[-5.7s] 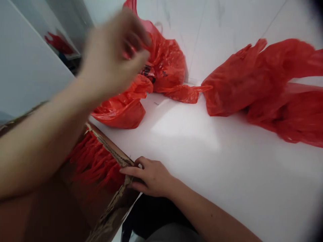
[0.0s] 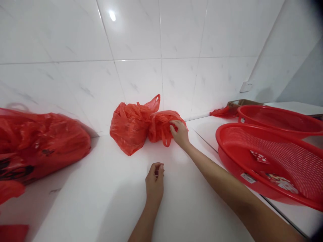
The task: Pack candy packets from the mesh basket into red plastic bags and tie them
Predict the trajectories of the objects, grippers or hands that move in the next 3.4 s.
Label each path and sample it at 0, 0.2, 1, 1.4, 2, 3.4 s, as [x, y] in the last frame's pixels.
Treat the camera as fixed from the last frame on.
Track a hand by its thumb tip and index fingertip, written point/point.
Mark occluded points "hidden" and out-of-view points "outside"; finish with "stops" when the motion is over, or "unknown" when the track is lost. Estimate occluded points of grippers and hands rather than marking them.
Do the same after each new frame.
red plastic bag: [166, 132] [170, 133] [168, 164] [173, 169] [170, 170] [199, 241]
left hand: [162, 166]/[163, 166] [159, 165]/[158, 162] [143, 161]/[142, 166] [156, 166]/[153, 176] [135, 163]/[129, 165] [170, 196]/[174, 182]
right hand: [173, 125]/[171, 122] [180, 126]/[175, 123] [204, 161]/[208, 162] [179, 195]/[168, 195] [190, 182]/[183, 162] [227, 157]/[217, 148]

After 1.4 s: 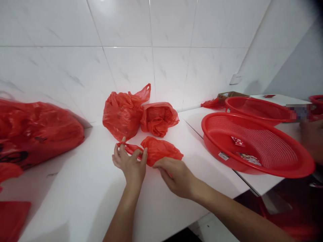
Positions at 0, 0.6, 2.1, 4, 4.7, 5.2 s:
red plastic bag: [159, 150] [159, 153] [178, 201] [175, 183] [172, 179] [173, 179]
red and white candy packet: [250, 159] [250, 159] [250, 159] hidden [164, 166] [164, 166]
red candy packets with white dots: hidden hidden hidden [234, 153] [225, 149] [220, 146]
left hand: [145, 148]/[143, 157] [126, 145]/[120, 148] [157, 171]/[161, 161] [156, 163]/[155, 148] [152, 164]/[153, 145] [154, 163]/[154, 145]
right hand: [162, 168]/[153, 168] [176, 162]/[171, 147] [206, 139]/[200, 132] unknown

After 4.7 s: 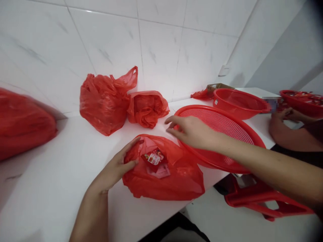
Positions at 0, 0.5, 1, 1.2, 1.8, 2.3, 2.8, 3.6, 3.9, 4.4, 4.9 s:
red plastic bag: [163, 171] [163, 171] [164, 171] [165, 173] [162, 175] [163, 175] [164, 175] [146, 142] [161, 161] [142, 146] [129, 168]
red mesh basket: [220, 138] [220, 138] [220, 138] [220, 138] [220, 138] [226, 125] stops
red candy packets with white dots: [213, 138] [208, 136] [190, 138] [175, 139] [174, 174] [178, 179] [178, 179] hidden hidden hidden hidden
left hand: [141, 158]/[141, 138] [142, 157]/[142, 138] [143, 156]/[141, 137] [143, 157]/[142, 137] [135, 153]/[135, 136] [130, 172]/[123, 164] [136, 170]/[133, 173] [47, 87]/[52, 107] [64, 101]/[74, 114] [59, 102]/[70, 113] [3, 56]/[20, 73]
right hand: [169, 132]/[168, 126] [209, 139]/[208, 136] unknown

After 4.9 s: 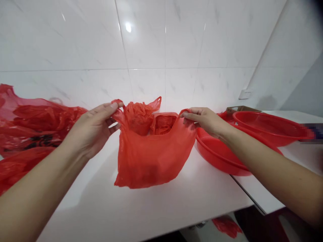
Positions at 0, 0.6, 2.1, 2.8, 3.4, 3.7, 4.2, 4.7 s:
red plastic bag: [151, 159] [158, 170] [158, 172] [162, 170] [161, 169] [160, 171] [155, 173] [157, 171]
left hand: [123, 105]/[122, 109] [161, 131]/[156, 138] [134, 158]/[132, 168] [151, 154]/[151, 157] [148, 155]/[150, 158] [148, 156]/[149, 158] [138, 163]/[138, 168] [139, 151]/[139, 150]
right hand: [182, 116]/[181, 121] [146, 126]/[143, 130] [178, 155]/[179, 161] [170, 155]/[174, 155] [174, 155]/[175, 155] [175, 157]/[175, 158] [175, 153]/[182, 161] [175, 151]/[182, 157]

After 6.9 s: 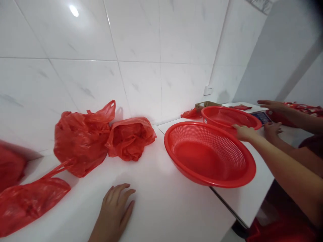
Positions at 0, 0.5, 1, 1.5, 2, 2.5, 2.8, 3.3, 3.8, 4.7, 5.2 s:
red plastic bag: hidden hidden hidden hidden [118, 159] [118, 159] [121, 159] [86, 217] outside outside outside
red mesh basket: [231, 120] [237, 103] [91, 238] [178, 174] [192, 158] stops
right hand: [228, 121]/[233, 125] [234, 120]/[235, 118] outside [221, 213]/[209, 209] [166, 215]/[158, 192] [129, 179]/[129, 167] [129, 169]/[130, 156] [147, 198]/[138, 199] [111, 216]/[97, 216] [125, 196]/[122, 191] [111, 230]/[111, 230]

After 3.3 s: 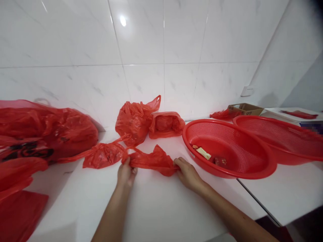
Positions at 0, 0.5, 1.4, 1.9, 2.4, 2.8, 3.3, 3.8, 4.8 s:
red plastic bag: [154, 161] [151, 165] [156, 178] [145, 176] [155, 175] [159, 178] [172, 186] [173, 186] [175, 180]
cream and red candy packet: [203, 153] [203, 153] [203, 153] [203, 153] [203, 153] [203, 153] [203, 153] [197, 148] [176, 174]
left hand: [133, 157]/[133, 156] [135, 154]/[137, 153] [134, 160]/[137, 149] [134, 156]/[134, 158] [136, 161]/[134, 151] [141, 165]/[138, 153] [151, 165]/[147, 153] [152, 162]/[150, 153] [157, 167]/[153, 152]
right hand: [180, 171]/[174, 170] [166, 167]/[158, 164] [168, 163]/[165, 160] [159, 180]/[158, 181] [182, 190]/[164, 175] [186, 195]/[172, 190] [233, 148]/[232, 129] [199, 153]/[192, 148] [196, 147]/[192, 140]

